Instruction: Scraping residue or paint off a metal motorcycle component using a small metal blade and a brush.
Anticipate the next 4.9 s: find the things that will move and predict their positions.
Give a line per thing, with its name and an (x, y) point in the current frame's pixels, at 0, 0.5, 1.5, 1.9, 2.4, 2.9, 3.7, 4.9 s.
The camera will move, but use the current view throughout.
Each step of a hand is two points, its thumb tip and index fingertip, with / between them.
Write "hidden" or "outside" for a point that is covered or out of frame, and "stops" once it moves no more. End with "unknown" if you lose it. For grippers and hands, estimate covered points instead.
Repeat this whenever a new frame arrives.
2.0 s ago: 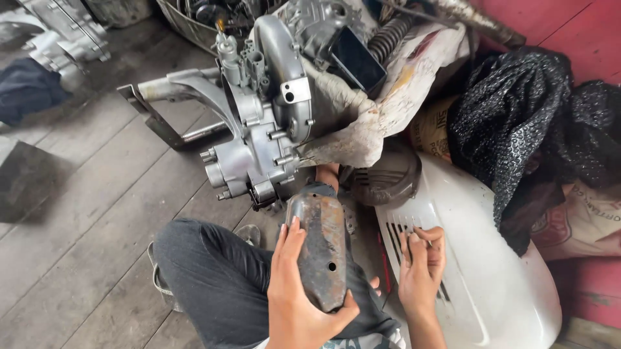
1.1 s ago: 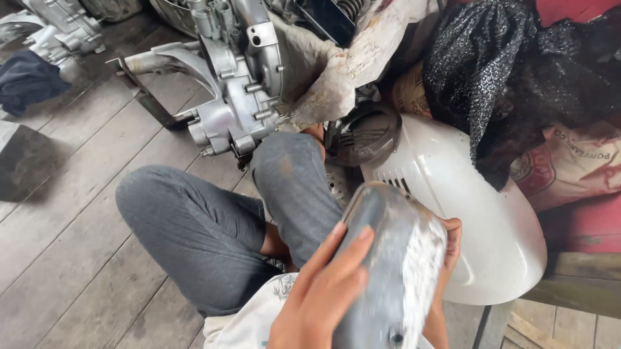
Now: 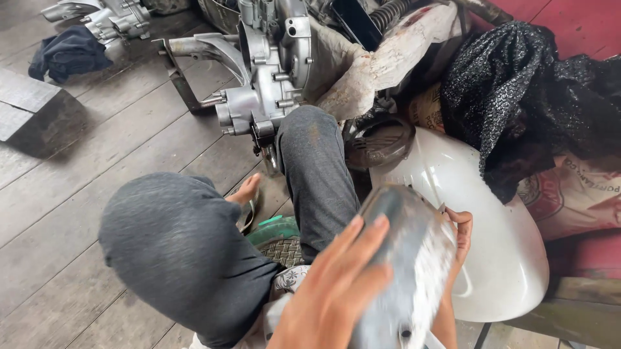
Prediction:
rusty metal engine cover: (403, 271) (371, 248) (395, 139) (378, 34) (370, 102) (344, 56) (343, 71) (340, 67)
small metal blade: (442, 209) (433, 211) (438, 146) (436, 113) (423, 90) (396, 76) (356, 82) (353, 79)
left hand: (387, 303)/(389, 278) (385, 316)/(368, 224) (368, 173)/(353, 140) (349, 66)/(357, 41) (324, 108)/(322, 105) (352, 84)/(335, 41) (359, 91)/(339, 58) (357, 88)/(336, 53)
right hand: (436, 224)/(446, 220) (438, 211)/(443, 215) (443, 152)/(441, 155) (438, 118)/(437, 119) (425, 91)/(428, 90) (395, 82)/(400, 74) (359, 86)/(360, 78) (355, 83)/(358, 79)

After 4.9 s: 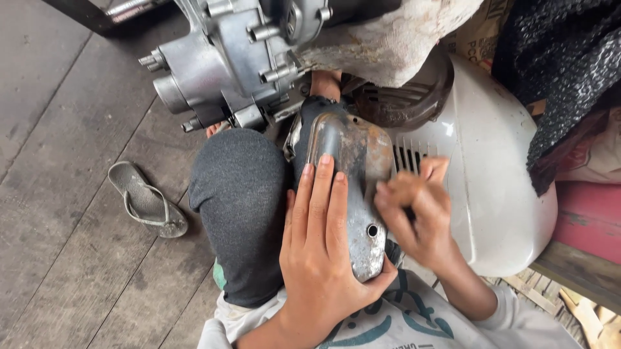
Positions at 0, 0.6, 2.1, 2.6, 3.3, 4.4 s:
small metal blade: (375, 191) (375, 187) (373, 185) (375, 192) (368, 180) (395, 165)
left hand: (389, 254)/(342, 176) (389, 255)/(344, 178) (388, 256)/(342, 182) (387, 255)/(343, 180) (382, 248)/(339, 177) (379, 198)/(368, 169)
right hand: (377, 195)/(388, 210) (381, 192)/(384, 199) (377, 188)/(380, 196) (381, 197)/(384, 203) (372, 185)/(377, 187) (400, 157)/(396, 161)

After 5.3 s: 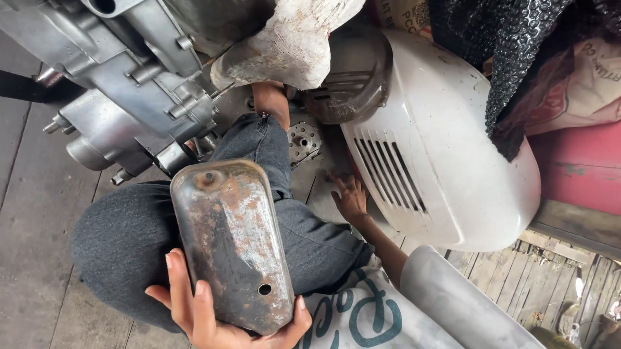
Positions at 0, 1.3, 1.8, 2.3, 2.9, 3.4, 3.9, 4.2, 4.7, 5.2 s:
rusty metal engine cover: (233, 244) (280, 237) (280, 237) (280, 237) (280, 237) (280, 237) (294, 218) (299, 216) (305, 216) (306, 218)
pink toothbrush: (353, 167) (353, 167) (353, 167) (353, 167) (370, 172) (381, 179) (404, 194) (345, 292) (366, 176) (369, 194)
left hand: (294, 292)/(210, 272) outside unknown

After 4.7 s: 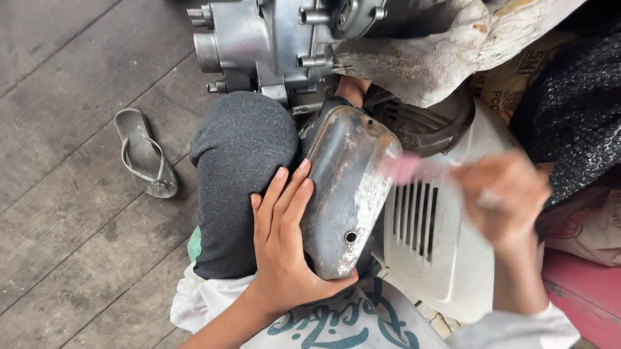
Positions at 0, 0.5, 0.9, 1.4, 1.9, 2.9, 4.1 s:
rusty metal engine cover: (349, 191) (351, 193) (355, 188) (350, 188) (348, 195) (354, 192) (327, 201)
pink toothbrush: (432, 172) (427, 186) (375, 282) (444, 160) (388, 251) (361, 229) hidden
right hand: (448, 181)/(457, 193) (451, 178)/(455, 194) (430, 246)/(436, 263) (465, 173)/(472, 189) (430, 216)/(440, 235) (415, 217)/(402, 216) (360, 224)/(358, 211)

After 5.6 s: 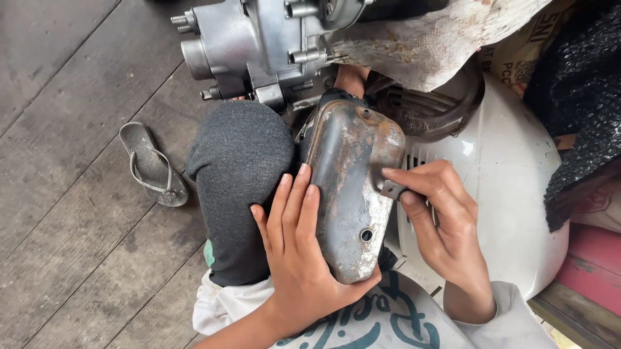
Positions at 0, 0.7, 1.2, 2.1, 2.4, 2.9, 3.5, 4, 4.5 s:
rusty metal engine cover: (351, 189) (357, 182) (357, 181) stops
small metal blade: (392, 189) (384, 176) (380, 183) (380, 179) (381, 192) (380, 191) (381, 195) (379, 185) (382, 198)
left hand: (384, 259)/(315, 189) (387, 255)/(318, 185) (390, 251)/(318, 181) (388, 248)/(316, 179) (385, 249)/(317, 180) (386, 243)/(319, 178) stops
right hand: (404, 194)/(389, 176) (384, 184)/(385, 167) (384, 189)/(382, 178) (388, 186)/(384, 178) (388, 195)/(386, 188) (389, 195)/(387, 189) (391, 199)/(387, 195) (387, 187)/(384, 183) (391, 198)/(385, 191)

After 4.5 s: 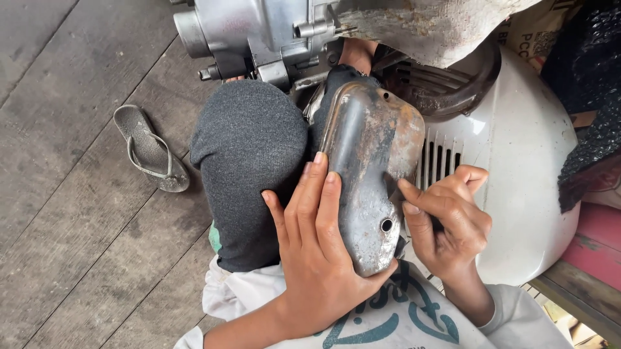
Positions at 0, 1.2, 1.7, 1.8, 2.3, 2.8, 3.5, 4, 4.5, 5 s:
small metal blade: (397, 196) (397, 188) (391, 177) (392, 181) (394, 178) (394, 181) (393, 170) (388, 191) (396, 181) (394, 187)
left hand: (401, 243)/(333, 176) (403, 242)/(334, 180) (404, 238)/(332, 178) (403, 238)/(333, 178) (402, 235)/(333, 176) (403, 232)/(333, 174) stops
right hand: (406, 195)/(401, 188) (404, 190)/(401, 184) (400, 180)/(394, 173) (399, 184)/(394, 177) (399, 177)/(397, 172) (402, 180)/(399, 177) (400, 172)/(396, 167) (399, 186)/(393, 180) (402, 180)/(399, 176) (403, 184)/(399, 181)

